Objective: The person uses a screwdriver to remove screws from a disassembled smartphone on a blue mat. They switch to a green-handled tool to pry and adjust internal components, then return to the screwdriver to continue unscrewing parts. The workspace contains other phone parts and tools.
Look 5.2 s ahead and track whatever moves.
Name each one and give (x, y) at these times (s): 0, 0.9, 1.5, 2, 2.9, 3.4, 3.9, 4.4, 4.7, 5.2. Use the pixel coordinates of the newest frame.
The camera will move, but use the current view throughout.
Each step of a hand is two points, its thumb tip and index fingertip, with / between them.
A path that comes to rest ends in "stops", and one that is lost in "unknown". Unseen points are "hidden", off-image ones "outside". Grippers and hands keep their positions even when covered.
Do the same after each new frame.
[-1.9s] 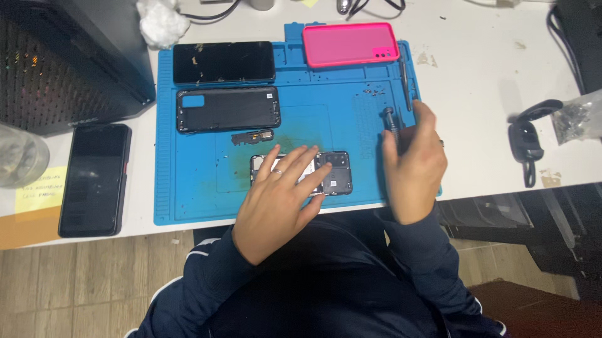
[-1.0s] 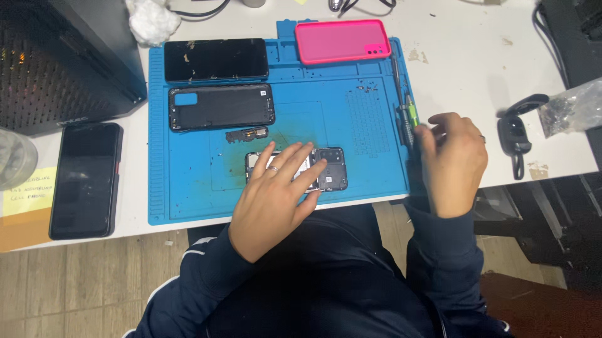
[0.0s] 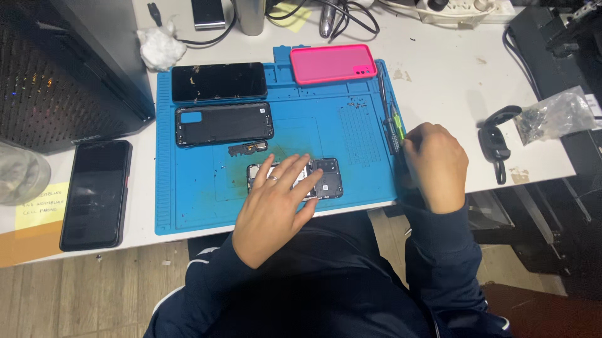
green precision screwdriver: (399, 127) (405, 122) (415, 145) (410, 132) (395, 156) (434, 144) (455, 150) (449, 149) (424, 147) (351, 167)
left hand: (315, 197)/(319, 173) (318, 202)/(323, 176) (314, 196)/(318, 173) (314, 196)/(318, 173) (346, 180)/(346, 174) (341, 166)/(341, 168) (343, 101)/(354, 108) (368, 93)/(373, 96) (315, 182)/(315, 182) (320, 198)/(324, 168)
right hand: (411, 143)/(412, 141) (421, 146)/(414, 132) (441, 141)/(436, 131) (409, 136)/(428, 102) (396, 160)/(425, 126) (433, 142)/(473, 126) (457, 150)/(499, 144) (449, 147)/(494, 140) (419, 147)/(465, 129) (348, 172)/(369, 145)

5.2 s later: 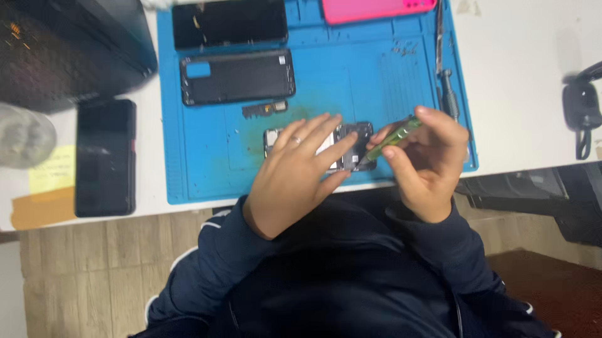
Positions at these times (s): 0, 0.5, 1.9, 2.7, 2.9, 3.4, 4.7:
green precision screwdriver: (389, 142) (385, 144) (373, 156) (376, 151) (382, 136) (382, 136) (383, 145)
right hand: (386, 146)/(419, 114) (378, 151)/(412, 123) (378, 161)/(386, 137) (371, 167)/(390, 134) (377, 142)/(400, 109) (376, 144)/(402, 108) (378, 150)/(410, 121)

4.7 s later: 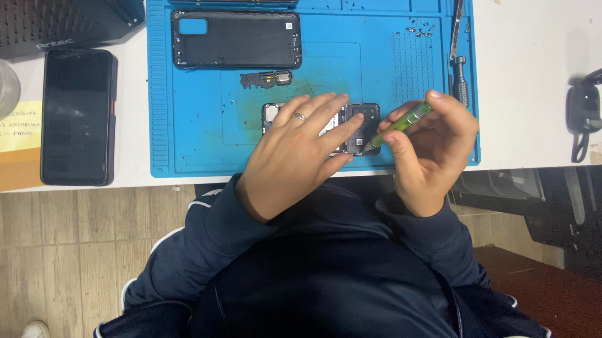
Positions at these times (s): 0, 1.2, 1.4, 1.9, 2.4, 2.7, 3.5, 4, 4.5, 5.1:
green precision screwdriver: (398, 126) (388, 126) (413, 116) (446, 102) (433, 84) (430, 85) (421, 87) (429, 87) (437, 98) (438, 99)
right hand: (390, 131)/(431, 101) (389, 135)/(411, 106) (414, 122)/(454, 84) (427, 103)/(487, 75) (414, 83)/(475, 54) (412, 85)/(471, 56) (423, 89)/(455, 50) (428, 87)/(474, 57) (439, 94)/(487, 73) (441, 93)/(486, 71)

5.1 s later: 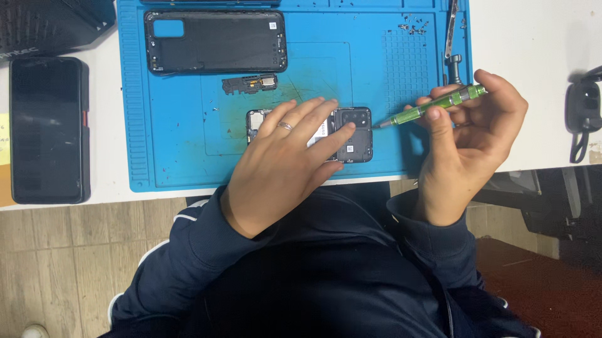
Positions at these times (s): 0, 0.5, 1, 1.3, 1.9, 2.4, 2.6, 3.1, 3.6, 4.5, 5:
green precision screwdriver: (430, 107) (425, 100) (420, 96) (411, 95) (405, 97) (401, 104) (395, 105) (396, 105) (404, 101) stops
right hand: (433, 101)/(481, 78) (430, 98)/(475, 64) (420, 97)/(461, 55) (404, 98)/(453, 55) (404, 103)/(435, 62) (392, 110)/(427, 79) (392, 110)/(415, 82) (384, 113)/(418, 80) (392, 105)/(430, 72) (398, 103)/(430, 70) (398, 105)/(428, 77)

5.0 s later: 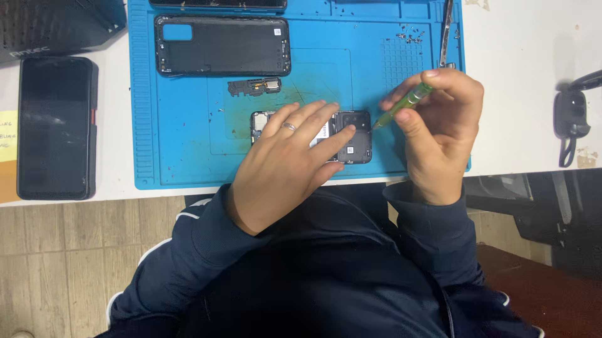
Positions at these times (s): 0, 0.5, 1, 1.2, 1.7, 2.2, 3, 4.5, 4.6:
right hand: (399, 107)/(427, 81) (405, 109)/(429, 77) (409, 110)/(431, 81) (393, 113)/(431, 81) (385, 126)/(423, 77) (423, 105)/(431, 74) (412, 108)/(429, 74) (405, 103)/(437, 71) (420, 100)/(435, 63)

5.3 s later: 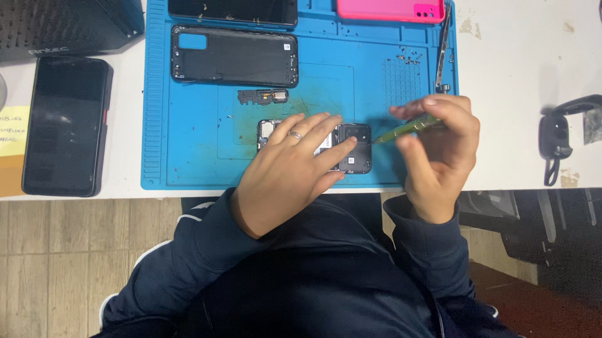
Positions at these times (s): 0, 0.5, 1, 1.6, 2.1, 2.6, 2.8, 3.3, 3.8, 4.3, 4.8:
green precision screwdriver: (408, 128) (407, 127) (410, 125) (415, 118) (419, 122) (416, 122) (406, 133) (413, 108) (420, 107) (402, 114) (435, 107)
left hand: (341, 175)/(352, 141) (340, 173)/(353, 141) (341, 173)/(353, 141) (341, 176)/(352, 141) (341, 175)/(353, 141) (341, 174)/(352, 142) (340, 175)/(352, 140) (339, 173)/(353, 140) (340, 176)/(353, 138) (351, 152)/(346, 147) (224, 104)/(231, 99)
right hand: (405, 134)/(428, 107) (416, 128)/(435, 104) (420, 131)/(436, 99) (408, 121)/(458, 78) (416, 124)/(465, 81) (415, 126)/(454, 83) (406, 138)/(425, 113) (414, 108)/(438, 70) (424, 105)/(450, 72) (406, 117)/(436, 79) (437, 108)/(474, 80)

